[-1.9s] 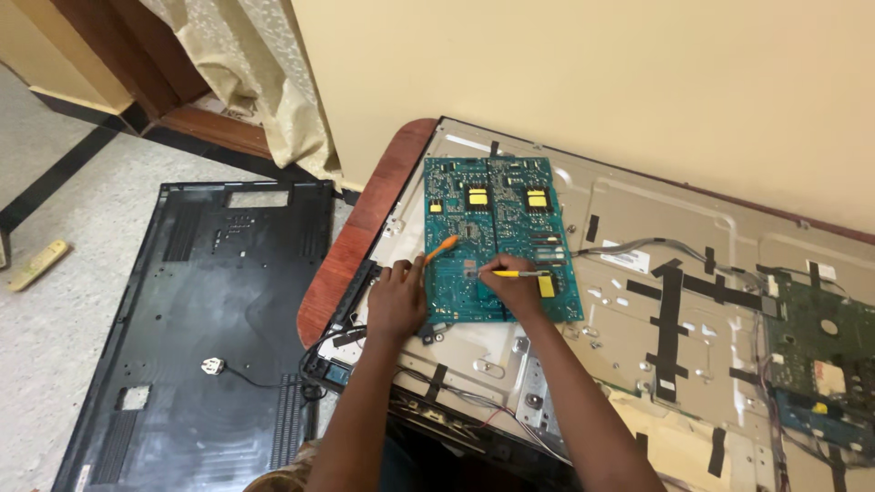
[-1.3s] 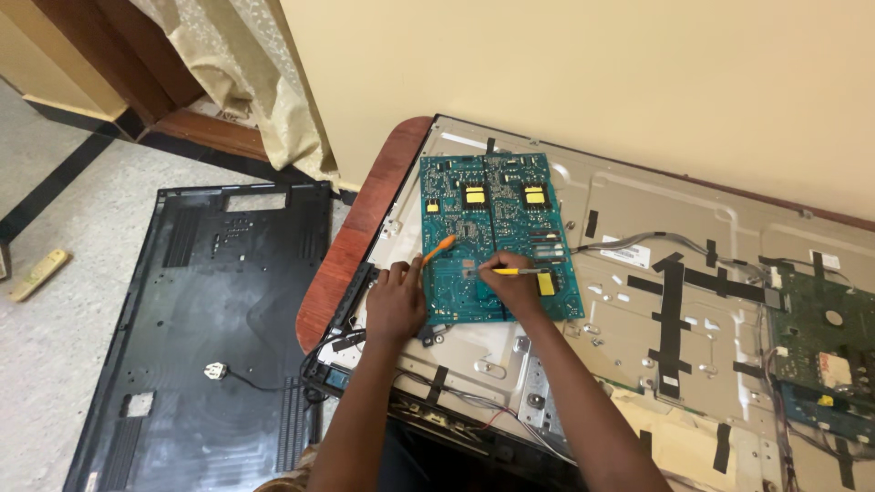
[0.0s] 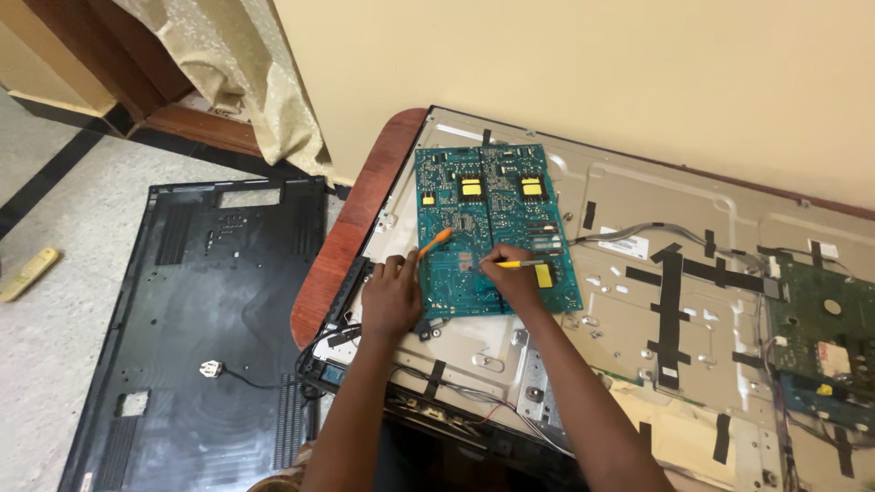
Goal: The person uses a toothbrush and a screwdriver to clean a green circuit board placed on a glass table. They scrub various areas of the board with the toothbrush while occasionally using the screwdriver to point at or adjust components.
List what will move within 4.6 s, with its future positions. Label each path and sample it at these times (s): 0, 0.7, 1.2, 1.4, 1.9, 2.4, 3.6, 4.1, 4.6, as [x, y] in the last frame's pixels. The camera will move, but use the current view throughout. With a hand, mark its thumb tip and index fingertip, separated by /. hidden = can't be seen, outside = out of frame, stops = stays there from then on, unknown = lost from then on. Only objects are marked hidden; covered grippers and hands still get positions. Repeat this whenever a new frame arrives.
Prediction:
orange toothbrush: [420, 254] [420, 254] [420, 254] [419, 253] [428, 262] [452, 296] [461, 293] [415, 272] [416, 268]
left hand: [414, 281]/[414, 250] [413, 275]/[413, 249] [414, 275]/[414, 251] [414, 275]/[413, 251] [413, 282]/[424, 257] [451, 319]/[450, 309] [460, 312]/[454, 288] [422, 277]/[428, 267] [417, 270]/[424, 269]
right hand: [482, 263]/[486, 265] [483, 262]/[487, 266] [483, 261]/[489, 267] [484, 263]/[489, 267] [482, 268]/[485, 268] [497, 255]/[498, 257] [495, 255]/[495, 256] [499, 252]/[498, 253] [480, 261]/[483, 261]

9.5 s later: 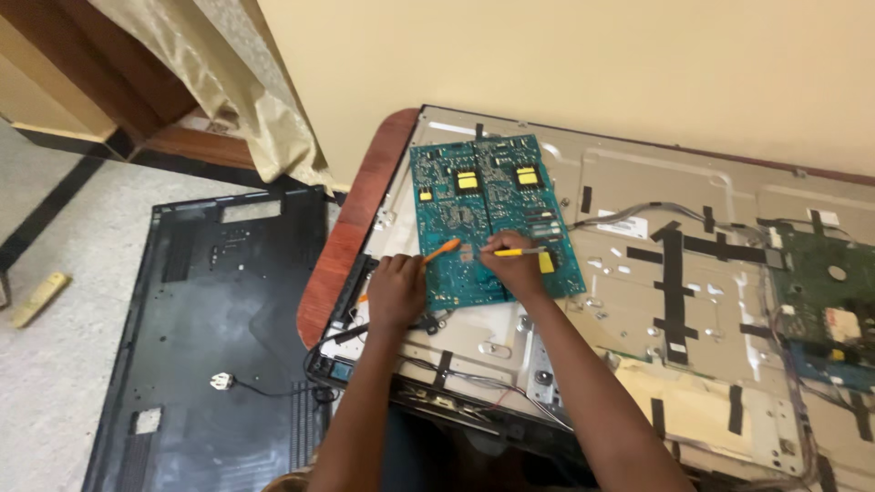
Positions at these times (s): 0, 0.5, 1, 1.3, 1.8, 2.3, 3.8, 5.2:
yellow-handled screwdriver: [509, 251] [512, 253] [513, 255] [517, 253] [488, 298] [486, 288] [498, 285] [494, 293]
left hand: [421, 269]/[422, 258] [428, 270]/[421, 242] [428, 264]/[418, 236] [427, 266]/[419, 237] [426, 266]/[416, 237] [426, 268]/[415, 240] [428, 292]/[437, 267] [429, 282]/[439, 259]
right hand: [484, 257]/[487, 252] [485, 261]/[487, 254] [487, 263]/[486, 256] [488, 261]/[491, 254] [470, 281]/[470, 273] [472, 278]/[476, 271] [486, 274]/[490, 271] [485, 282]/[488, 272]

